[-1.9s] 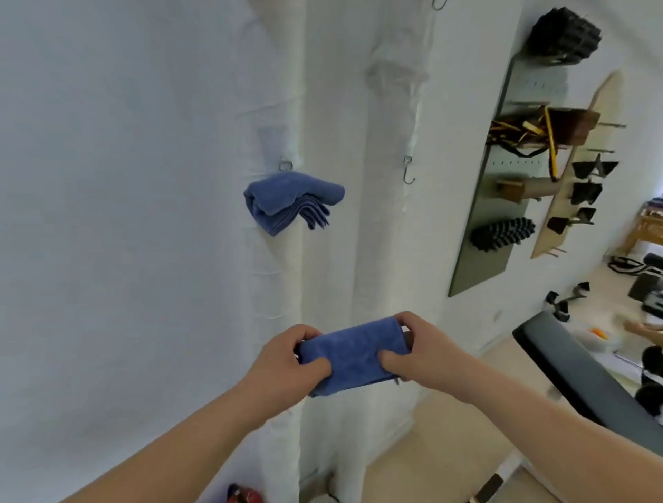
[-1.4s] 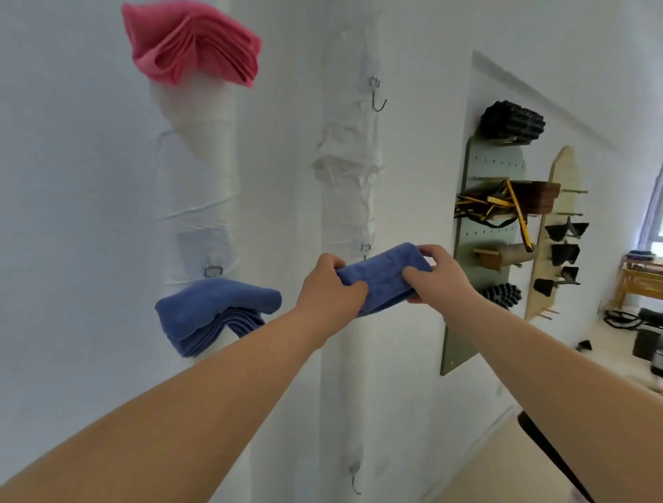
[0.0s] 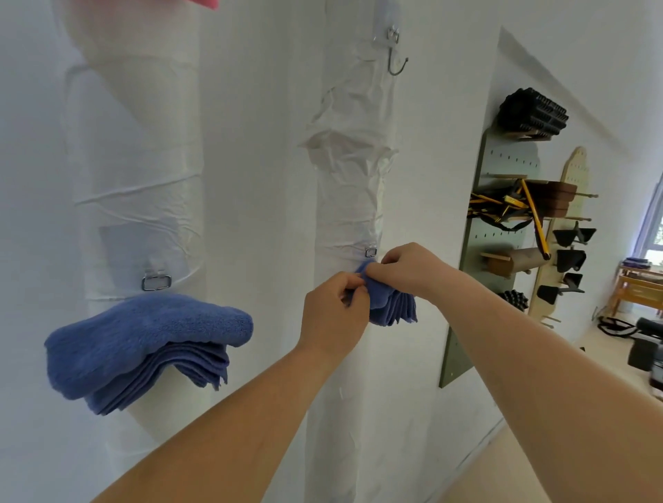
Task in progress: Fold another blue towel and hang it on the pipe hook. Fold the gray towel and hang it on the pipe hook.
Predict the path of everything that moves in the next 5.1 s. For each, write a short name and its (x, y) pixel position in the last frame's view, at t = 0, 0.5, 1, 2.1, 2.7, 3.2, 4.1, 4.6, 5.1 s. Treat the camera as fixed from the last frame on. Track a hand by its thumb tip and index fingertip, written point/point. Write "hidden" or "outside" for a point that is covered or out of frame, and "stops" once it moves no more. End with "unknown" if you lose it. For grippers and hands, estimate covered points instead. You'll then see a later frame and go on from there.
blue towel: (385, 298) (382, 297) (374, 297) (383, 276) (383, 276) hidden hidden hidden hidden
left hand: (361, 288)/(370, 287) (338, 306)/(351, 284) (330, 318)/(336, 291) (320, 414)/(327, 380) outside unknown
right hand: (370, 270)/(386, 281) (365, 269)/(384, 269) (367, 288)/(371, 272) (361, 352)/(361, 355) outside unknown

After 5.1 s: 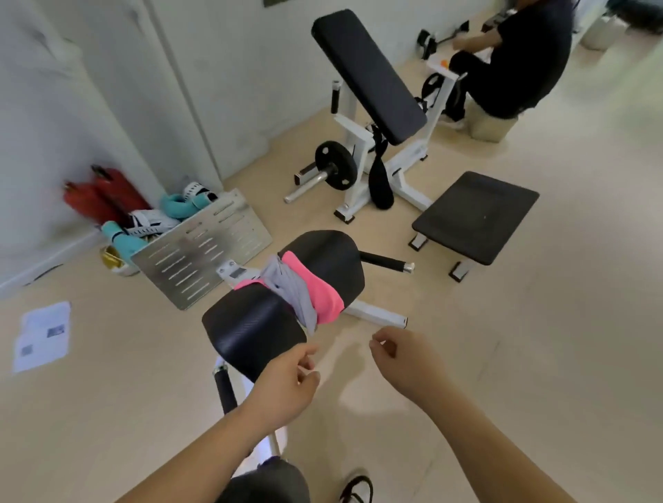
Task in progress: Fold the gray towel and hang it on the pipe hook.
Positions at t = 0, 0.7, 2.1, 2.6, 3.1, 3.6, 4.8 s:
gray towel: (290, 289) (295, 292) (249, 235) (267, 250) (260, 259) (199, 208) (185, 202)
left hand: (317, 372)/(318, 350) (275, 269)/(278, 268) (211, 161)/(226, 169) (228, 172)/(221, 156) (213, 225)/(201, 222) (171, 167)/(161, 152) (118, 199)/(81, 204)
right hand: (375, 342)/(371, 348) (311, 245)/(307, 246) (230, 169)/(235, 185) (234, 185)/(213, 170) (236, 166)/(252, 153) (224, 162)/(222, 151) (186, 85)/(187, 82)

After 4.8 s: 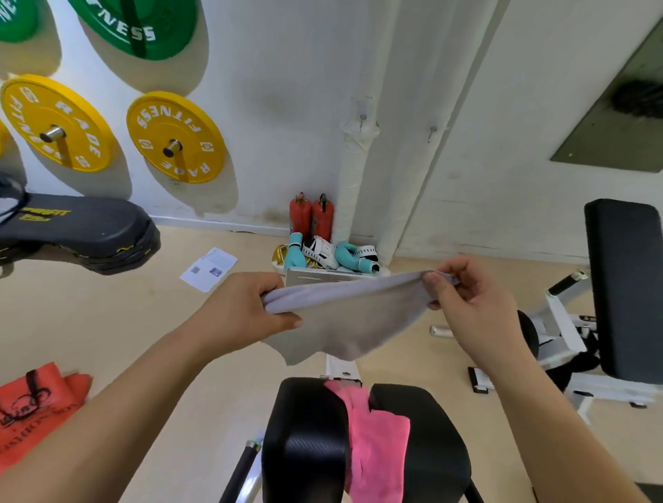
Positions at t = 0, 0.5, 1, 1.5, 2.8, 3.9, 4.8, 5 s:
gray towel: (347, 314) outside outside outside (326, 431) (327, 452) (345, 423) (362, 404)
left hand: (299, 319)/(274, 313) outside outside (271, 468)/(273, 491) (281, 441)/(263, 446) (276, 499)/(258, 499) (269, 418)/(282, 409) (276, 391)/(281, 386)
right hand: (429, 276)/(433, 279) outside outside (419, 480)/(416, 481) (383, 451)/(393, 453) outside (410, 408)/(399, 404) (443, 383)/(422, 377)

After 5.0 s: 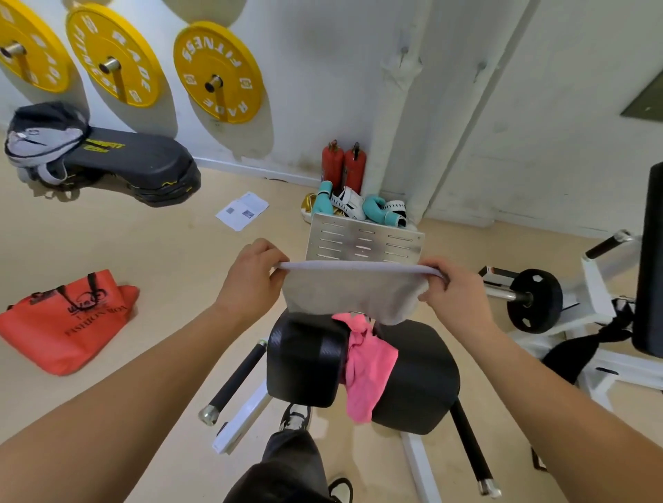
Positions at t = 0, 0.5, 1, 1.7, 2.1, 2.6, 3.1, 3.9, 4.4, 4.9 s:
gray towel: (354, 288) (350, 358) (352, 347) (349, 346) (353, 337) (367, 352) (393, 343) (304, 359) (301, 373) (226, 334)
left hand: (279, 269)/(284, 266) (278, 374)/(282, 380) (290, 333)/(283, 341) (312, 321)/(299, 312) (312, 318)/(307, 314) (353, 321)/(341, 323) (403, 346)/(412, 336) (288, 375)/(286, 362) (290, 363)/(267, 372) (196, 360)/(214, 327)
right hand: (434, 280)/(415, 271) (417, 397)/(408, 398) (412, 345)/(414, 361) (389, 327)/(396, 325) (395, 322)/(401, 321) (392, 327)/(395, 335) (395, 322)/(392, 337) (334, 336)/(329, 328) (302, 364)/(317, 349) (234, 330)/(236, 323)

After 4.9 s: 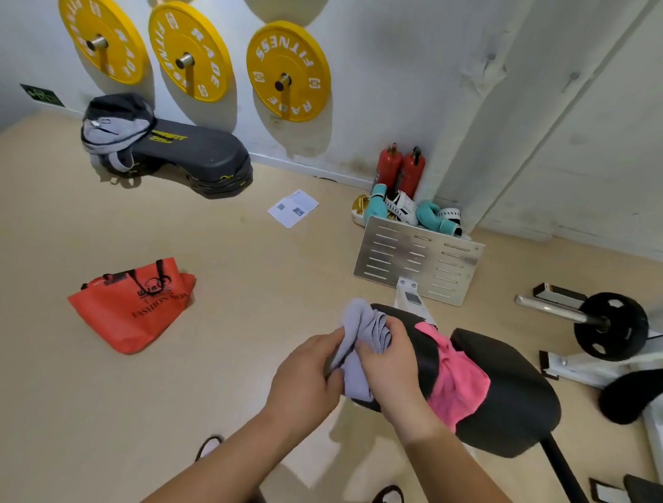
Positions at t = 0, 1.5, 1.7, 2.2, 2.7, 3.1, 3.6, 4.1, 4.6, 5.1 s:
gray towel: (359, 344) (305, 136) (338, 117) (432, 65) (487, 54) (488, 70) (480, 81) (480, 85) stops
left hand: (336, 368)/(352, 337) (285, 110)/(287, 108) (322, 84)/(324, 82) (425, 18)/(416, 40) (476, 31)/(472, 35) (478, 51)/(473, 46) (476, 61)/(472, 59) (477, 71)/(488, 62) (475, 68)/(482, 66) (467, 74)/(480, 70)
right hand: (361, 339)/(364, 333) (307, 105)/(320, 107) (338, 103)/(348, 102) (445, 45)/(450, 48) (507, 25)/(509, 33) (507, 53)/(518, 50) (500, 63)/(501, 61) (496, 66)/(492, 72) (487, 61)/(489, 70) (482, 63)/(487, 68)

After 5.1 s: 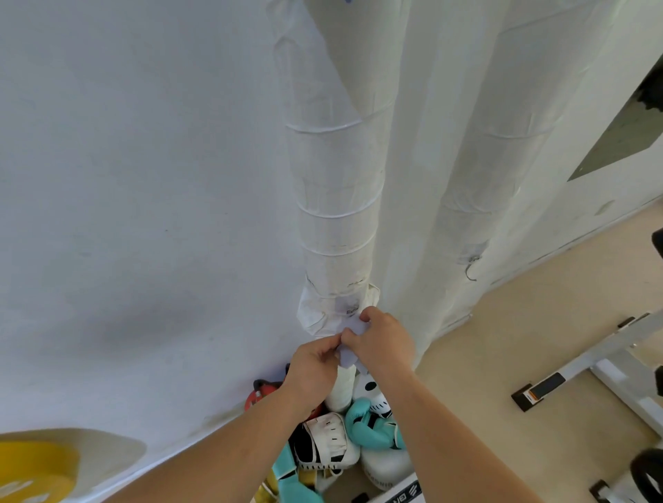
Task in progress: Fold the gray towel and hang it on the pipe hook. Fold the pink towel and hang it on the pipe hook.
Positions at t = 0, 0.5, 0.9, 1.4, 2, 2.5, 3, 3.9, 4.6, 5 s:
left hand: (335, 358)/(353, 341) (310, 344)/(328, 331) (307, 338)/(322, 330) (298, 349)/(311, 342) outside/(354, 502) outside unknown
right hand: (348, 329)/(360, 325) (345, 321)/(363, 312) (351, 307)/(368, 307) (365, 325)/(372, 322) outside unknown

